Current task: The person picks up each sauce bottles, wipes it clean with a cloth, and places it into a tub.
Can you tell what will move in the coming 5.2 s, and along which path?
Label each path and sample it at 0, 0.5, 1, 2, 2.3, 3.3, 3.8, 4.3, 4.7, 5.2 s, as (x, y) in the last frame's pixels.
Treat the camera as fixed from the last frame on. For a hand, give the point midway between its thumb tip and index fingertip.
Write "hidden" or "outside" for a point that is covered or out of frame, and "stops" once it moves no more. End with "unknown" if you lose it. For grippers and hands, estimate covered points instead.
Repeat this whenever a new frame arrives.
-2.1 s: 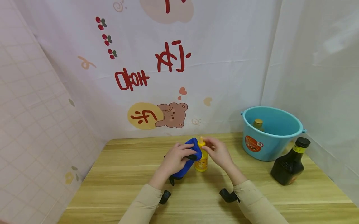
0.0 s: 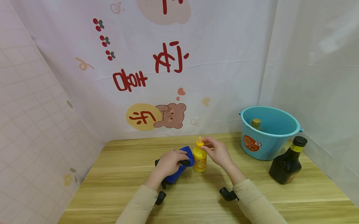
blue and black cloth: (177, 166) (180, 157) (184, 159) (180, 164) (179, 167) (173, 167) (172, 165) (173, 156) (180, 152) (181, 157)
left hand: (186, 163) (188, 153) (192, 155) (187, 162) (188, 166) (183, 168) (181, 164) (181, 156) (187, 151) (189, 155)

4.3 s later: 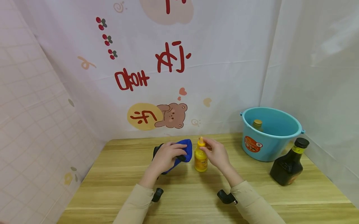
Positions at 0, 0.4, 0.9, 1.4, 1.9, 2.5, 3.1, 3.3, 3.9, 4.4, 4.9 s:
blue and black cloth: (174, 156) (181, 152) (182, 157) (181, 161) (180, 165) (178, 169) (173, 160) (176, 155) (184, 156) (183, 161) (182, 163)
left hand: (182, 156) (188, 151) (190, 155) (188, 159) (188, 163) (189, 169) (182, 157) (183, 151) (192, 153) (191, 158) (190, 161)

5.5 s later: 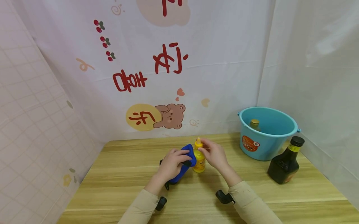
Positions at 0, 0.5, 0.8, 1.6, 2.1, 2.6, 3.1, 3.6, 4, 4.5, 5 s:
blue and black cloth: (181, 165) (180, 169) (179, 171) (177, 171) (171, 165) (172, 163) (175, 158) (181, 155) (181, 158) (179, 161) (178, 164)
left hand: (188, 162) (188, 166) (188, 168) (186, 169) (179, 162) (180, 159) (182, 154) (188, 151) (189, 155) (187, 158) (186, 162)

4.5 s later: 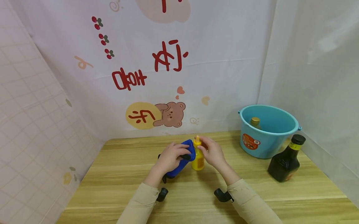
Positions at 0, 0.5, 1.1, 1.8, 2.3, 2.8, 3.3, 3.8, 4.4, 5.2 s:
blue and black cloth: (179, 159) (178, 163) (177, 168) (175, 154) (181, 156) (180, 159) (180, 161) (179, 162) (178, 169) (175, 171)
left hand: (187, 156) (186, 161) (186, 167) (184, 151) (189, 152) (189, 155) (188, 157) (187, 159) (186, 166) (184, 169)

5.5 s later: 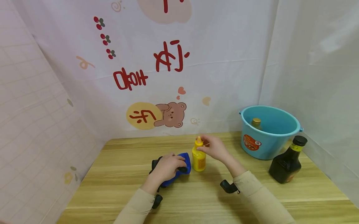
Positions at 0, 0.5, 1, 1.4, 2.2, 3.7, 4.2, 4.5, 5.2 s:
blue and black cloth: (173, 170) (171, 170) (172, 169) (173, 168) (177, 168) (160, 174) stops
yellow squeeze bottle: (199, 157) (200, 158) (202, 158) (203, 158) (218, 144) (270, 107) (274, 114) (273, 119) (272, 126)
left hand: (182, 169) (181, 169) (181, 169) (183, 167) (186, 166) (168, 172) stops
right hand: (197, 145) (198, 147) (200, 148) (201, 148) (219, 133) (275, 90) (279, 100) (277, 107) (276, 116)

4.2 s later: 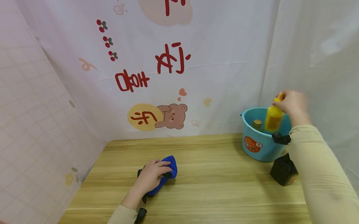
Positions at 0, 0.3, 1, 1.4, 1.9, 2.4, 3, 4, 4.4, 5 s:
blue and black cloth: (159, 177) (161, 177) (162, 177) (161, 177) (161, 177) (163, 178) (173, 172) (187, 171) (194, 171) (202, 172)
yellow squeeze bottle: (275, 116) (274, 120) (272, 127) (270, 127) stops
left hand: (168, 174) (169, 174) (170, 175) (170, 175) (170, 175) (171, 175) (181, 170) (195, 167) (201, 167) (208, 167)
right hand: (279, 101) (278, 108) (276, 117) (275, 117) (273, 122) unknown

